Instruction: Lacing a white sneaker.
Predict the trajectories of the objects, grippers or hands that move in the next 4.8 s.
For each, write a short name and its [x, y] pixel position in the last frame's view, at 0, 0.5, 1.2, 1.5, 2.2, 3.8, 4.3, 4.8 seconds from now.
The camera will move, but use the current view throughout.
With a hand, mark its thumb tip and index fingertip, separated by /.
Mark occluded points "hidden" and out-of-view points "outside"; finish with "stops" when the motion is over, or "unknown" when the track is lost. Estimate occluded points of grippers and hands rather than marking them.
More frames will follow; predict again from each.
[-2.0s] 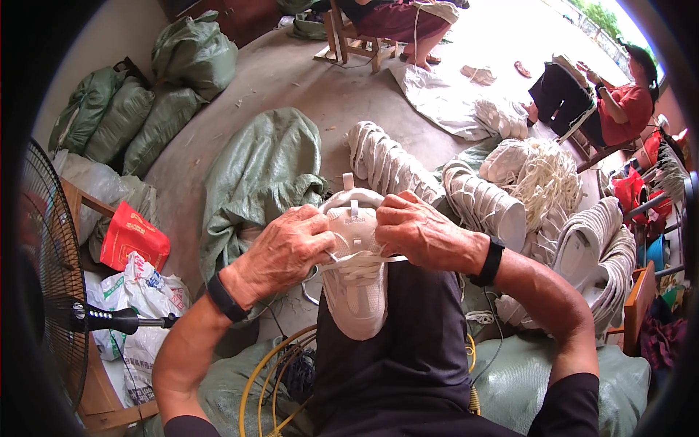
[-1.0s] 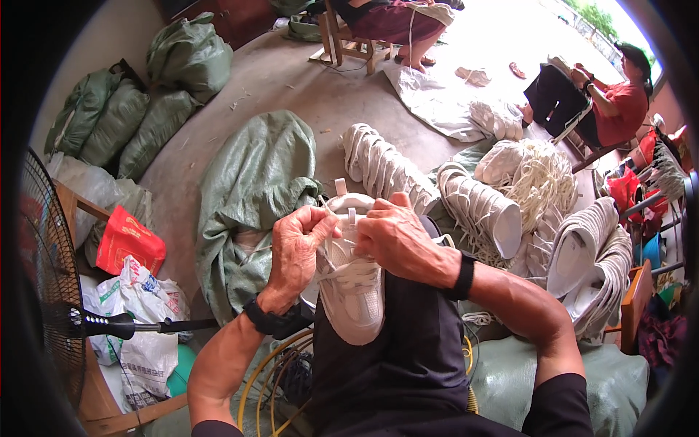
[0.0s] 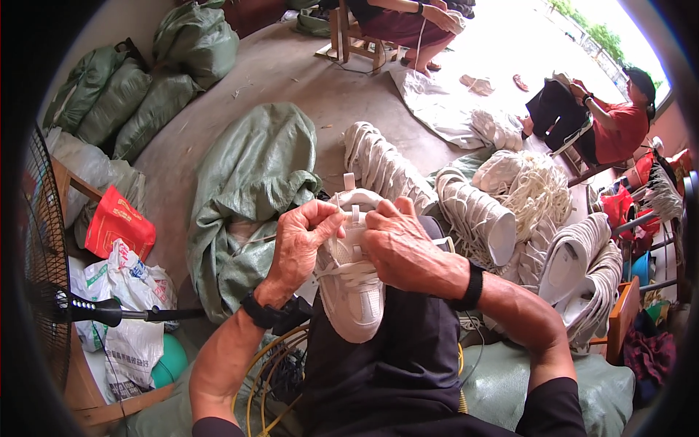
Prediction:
white sneaker: [352, 273] [351, 273] [358, 242] [360, 272] [356, 271] stops
white shoelace: [351, 269] [350, 266] [380, 262] [362, 260] [355, 259] [366, 252] stops
left hand: [343, 215]/[343, 219] [341, 212]/[343, 217] [330, 204]/[337, 217] [341, 232]/[337, 231] [329, 253]/[330, 253] [342, 240]/[340, 233] [338, 248]/[341, 237] [338, 244]/[340, 238]
right hand: [382, 262]/[377, 254] [373, 254]/[371, 249] [331, 308]/[318, 288] [350, 174]/[354, 176] [368, 232]/[372, 230] [552, 197]/[555, 200] [468, 216]/[471, 208] [413, 234]/[415, 235]

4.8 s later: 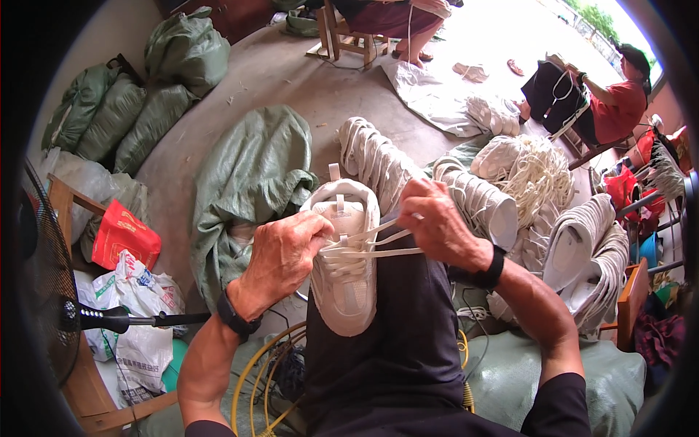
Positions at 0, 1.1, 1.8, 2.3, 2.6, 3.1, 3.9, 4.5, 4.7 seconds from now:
left hand: [325, 239]/[327, 233] [161, 225]/[161, 213] [321, 244]/[321, 231] [328, 250]/[322, 246] [327, 253]/[325, 247] [327, 249]/[322, 245] [310, 246]/[300, 244] [297, 237]/[314, 260] [301, 234]/[312, 240]
right hand: [403, 224]/[405, 226] [392, 261]/[387, 244] [363, 243]/[361, 230] [385, 243]/[384, 234] [396, 243]/[389, 230] [404, 249]/[400, 239] [435, 232]/[434, 223] [513, 206]/[508, 201] [534, 203]/[530, 192]

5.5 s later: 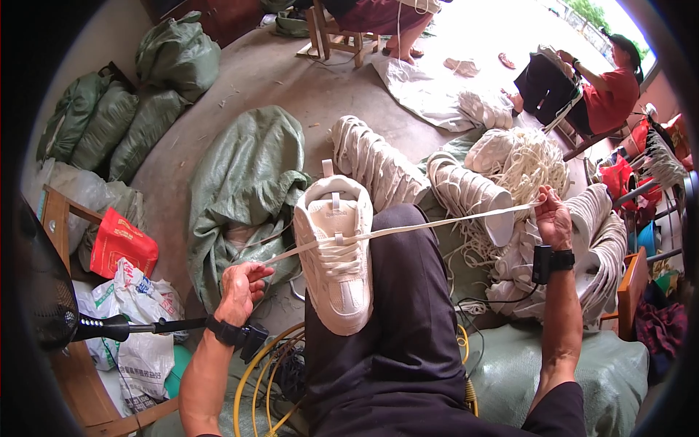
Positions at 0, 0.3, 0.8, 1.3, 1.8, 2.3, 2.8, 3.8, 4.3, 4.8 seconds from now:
white shoelace: [339, 241] [339, 241] [343, 239] [341, 240] [336, 242] [331, 245] [335, 245] [343, 247] [338, 248] [340, 255]
left hand: [254, 264]/[261, 266] [223, 247]/[230, 246] [273, 248]/[292, 261] [250, 244]/[258, 247] [143, 286]/[145, 286] [136, 307]/[138, 312] [224, 253]/[227, 241] [321, 248]/[314, 235] [315, 258]/[312, 250] [329, 217]/[328, 228]
right hand: [552, 191]/[548, 188] [554, 190]/[547, 187] [549, 185]/[539, 181] [546, 191]/[538, 189] [494, 174]/[486, 174] [376, 238]/[377, 239] [377, 239]/[382, 242] [373, 239]/[378, 235] [376, 241]/[374, 227] [360, 234]/[366, 231]

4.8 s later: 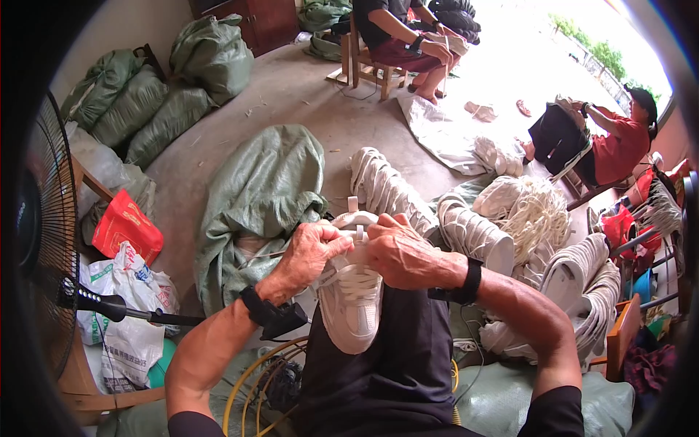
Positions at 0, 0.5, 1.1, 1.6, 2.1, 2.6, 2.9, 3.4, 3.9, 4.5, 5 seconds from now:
white shoelace: [354, 277] [354, 269] [355, 268] [361, 264] [363, 262] [363, 263] [359, 263] [356, 262] stops
left hand: [350, 241]/[347, 251] [341, 225]/[346, 234] [337, 221]/[342, 229] [344, 221]/[349, 230] [343, 222]/[347, 230] [341, 221]/[347, 226] [332, 218]/[340, 222] [163, 216]/[170, 216] [112, 237]/[118, 232] [167, 230]/[171, 227] [167, 229]/[167, 237]
right hand: [375, 260]/[380, 259] [344, 214]/[347, 215] [391, 235]/[390, 233] [524, 200]/[523, 203] [529, 214]/[529, 219] [458, 255]/[459, 257] [387, 276]/[397, 274] [401, 285]/[396, 269] [411, 267]/[413, 267] [509, 229]/[512, 228] [547, 214]/[544, 213]

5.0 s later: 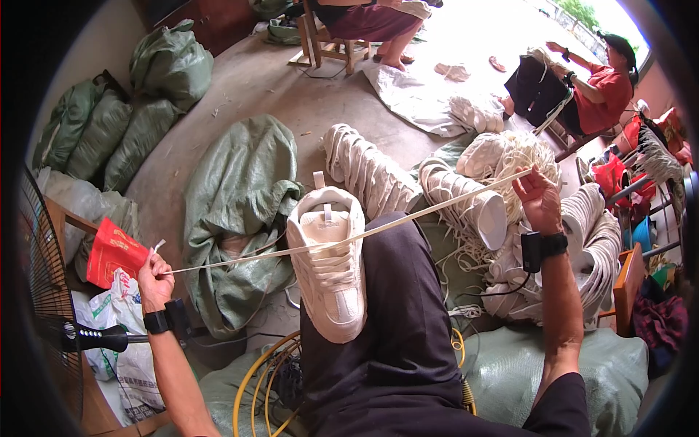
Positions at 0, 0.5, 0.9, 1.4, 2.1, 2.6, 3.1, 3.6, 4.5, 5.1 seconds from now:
left hand: [148, 249]/[150, 256] [181, 243]/[187, 237] [254, 248]/[260, 251] [283, 248]/[286, 253] [299, 247]/[299, 257] [300, 239]/[301, 220] [317, 245]/[314, 241] [294, 201]/[305, 205] [302, 207]/[310, 215] [270, 233]/[278, 233]
right hand: [535, 168]/[531, 168] [415, 209]/[414, 207] [373, 241]/[378, 242] [360, 237]/[366, 236] [365, 236]/[370, 237] [361, 242]/[354, 229] [350, 231]/[352, 229] [319, 206]/[323, 202] [457, 166]/[460, 165] [410, 220]/[411, 208]

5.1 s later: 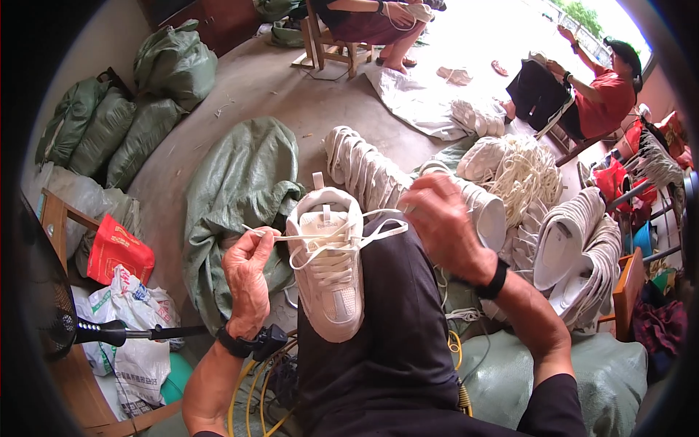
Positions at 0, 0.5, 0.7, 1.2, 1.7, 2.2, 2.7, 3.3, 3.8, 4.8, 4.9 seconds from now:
white shoelace: [331, 244] [326, 244] [320, 245] [325, 244] [323, 244] [324, 244] [325, 242] [326, 240] [327, 244] [324, 250] [319, 253]
left hand: [269, 232]/[277, 232] [257, 234]/[267, 235] [259, 236]/[268, 238] [201, 243]/[209, 239] [180, 256]/[187, 252] [175, 252]/[183, 247] [187, 230]/[192, 225] [179, 236]/[185, 231] [234, 223]/[240, 226] [291, 244]/[294, 252] [292, 243]/[294, 250]
right hand: [407, 221]/[408, 209] [359, 261]/[361, 252] [348, 261]/[347, 251] [385, 258]/[383, 254] [356, 243]/[351, 230] [378, 234]/[382, 232] [460, 191]/[465, 194] [462, 155]/[451, 158] [368, 230]/[370, 229] [337, 224]/[336, 215] [323, 230]/[321, 223]

